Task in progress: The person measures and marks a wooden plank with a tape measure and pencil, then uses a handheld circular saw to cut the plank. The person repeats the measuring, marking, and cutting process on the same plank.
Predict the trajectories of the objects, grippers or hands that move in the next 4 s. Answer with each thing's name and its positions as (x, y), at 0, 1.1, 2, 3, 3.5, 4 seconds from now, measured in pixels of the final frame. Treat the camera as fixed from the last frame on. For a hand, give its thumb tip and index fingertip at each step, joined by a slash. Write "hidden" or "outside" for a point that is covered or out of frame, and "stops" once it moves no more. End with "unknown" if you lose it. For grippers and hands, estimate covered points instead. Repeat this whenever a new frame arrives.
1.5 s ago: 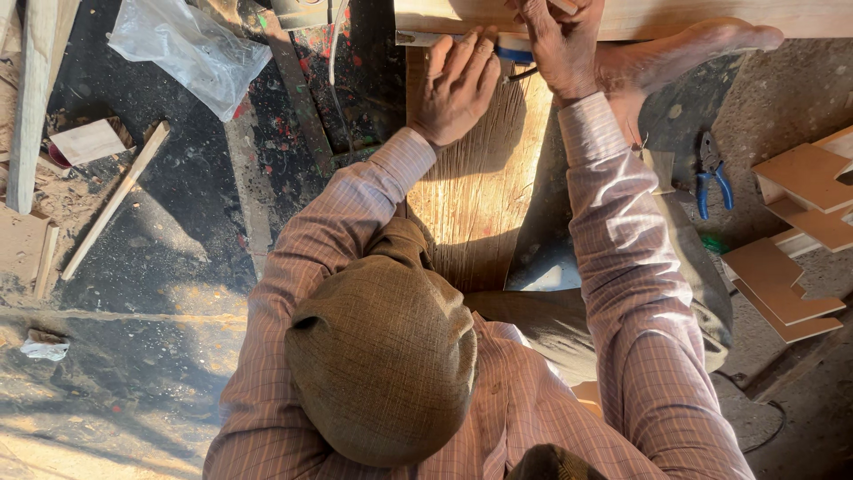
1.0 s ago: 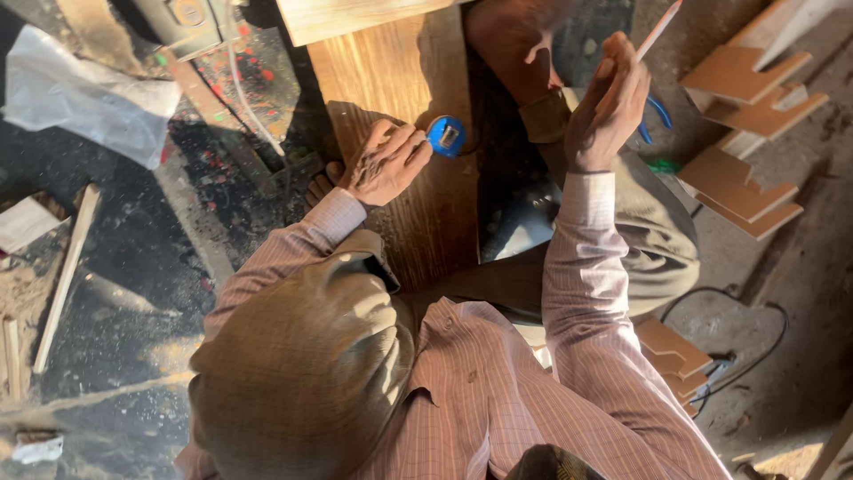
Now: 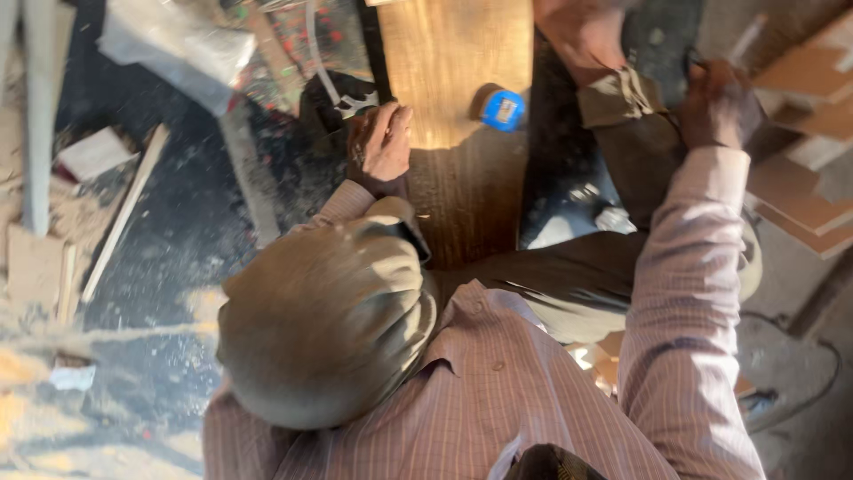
pencil: (745, 40) hidden (459, 89) outside outside outside
metal try square: (283, 69) (291, 78) (278, 77) outside outside outside
left hand: (404, 134)/(406, 110) (326, 152)/(330, 130) (375, 165)/(357, 153) (481, 17)/outside (472, 15)/outside (469, 13)/outside
right hand: (698, 74)/(700, 67) (509, 102)/(506, 85) (438, 173)/(443, 111) (503, 19)/outside (491, 27)/outside (481, 29)/outside

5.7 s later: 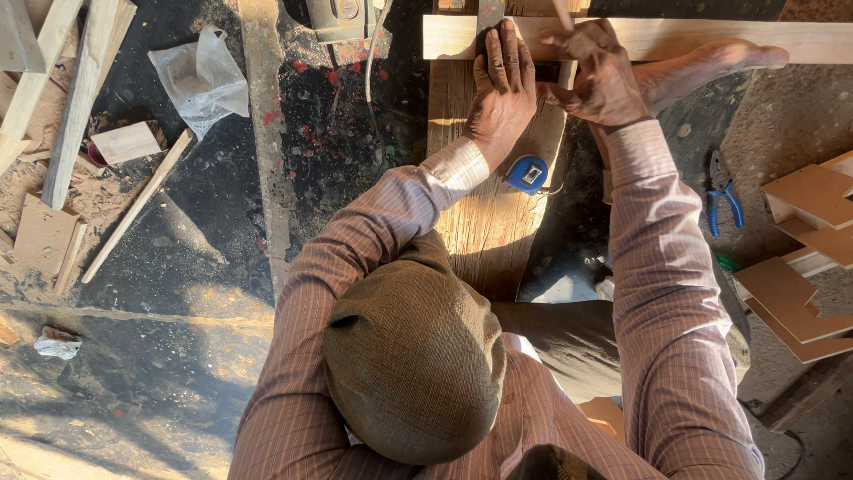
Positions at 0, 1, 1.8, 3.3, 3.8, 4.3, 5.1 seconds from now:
pencil: (562, 15) hidden (514, 9) hidden hidden hidden (612, 175)
metal try square: (490, 16) (500, 18) (498, 23) hidden hidden hidden (617, 80)
left hand: (515, 68)/(517, 32) (518, 57)/(526, 21) (519, 79)/(526, 34) (521, 80)/(522, 59) (517, 77)/(521, 51) (512, 75)/(518, 45) (558, 169)/(575, 150)

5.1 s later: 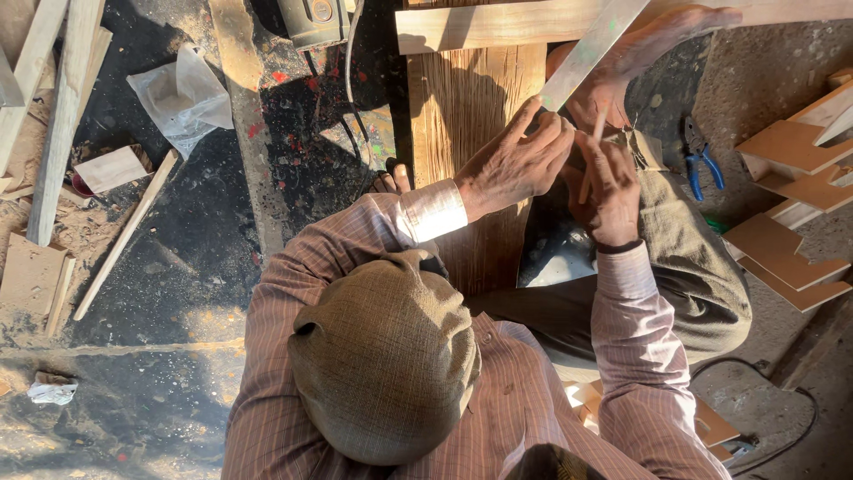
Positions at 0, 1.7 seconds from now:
pencil: (593, 149) (558, 206)
metal try square: (586, 60) (691, 73)
left hand: (541, 149)/(555, 129) (331, 15)/outside
right hand: (572, 167)/(581, 131) (569, 187)/(572, 152)

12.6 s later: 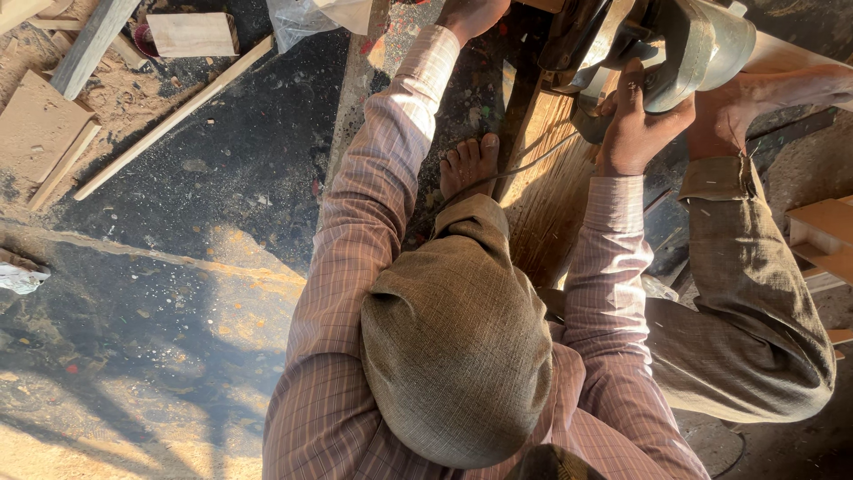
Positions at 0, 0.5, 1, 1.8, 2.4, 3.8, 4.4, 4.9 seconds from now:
handheld circular saw: (646, 53) (651, 46) (660, 32) (664, 7) (688, 41) (635, 57) (642, 45) (644, 32)
right hand: (631, 66)/(659, 68) (636, 48)/(661, 49) (640, 30)/(667, 28) outside (685, 56)/(758, 24) (625, 96)/(657, 79) (631, 78)/(647, 76) (634, 65)/(651, 67)

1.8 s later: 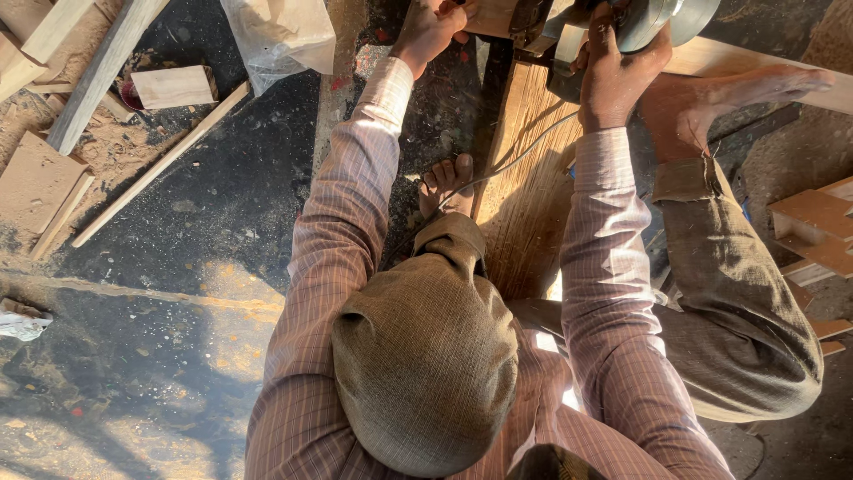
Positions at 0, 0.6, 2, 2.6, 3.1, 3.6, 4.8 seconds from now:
handheld circular saw: (610, 27) (636, 56) (591, 73) (596, 62) (596, 50) (604, 46) (657, 59)
left hand: outside (478, 5)/(480, 12) outside/(471, 24) outside/(473, 25) outside/(481, 20) unknown
right hand: outside (634, 70)/(698, 36) (587, 111)/(614, 92) (591, 93)/(605, 90) (592, 81)/(608, 82) (597, 63)/(614, 65) (677, 84)/(721, 60)

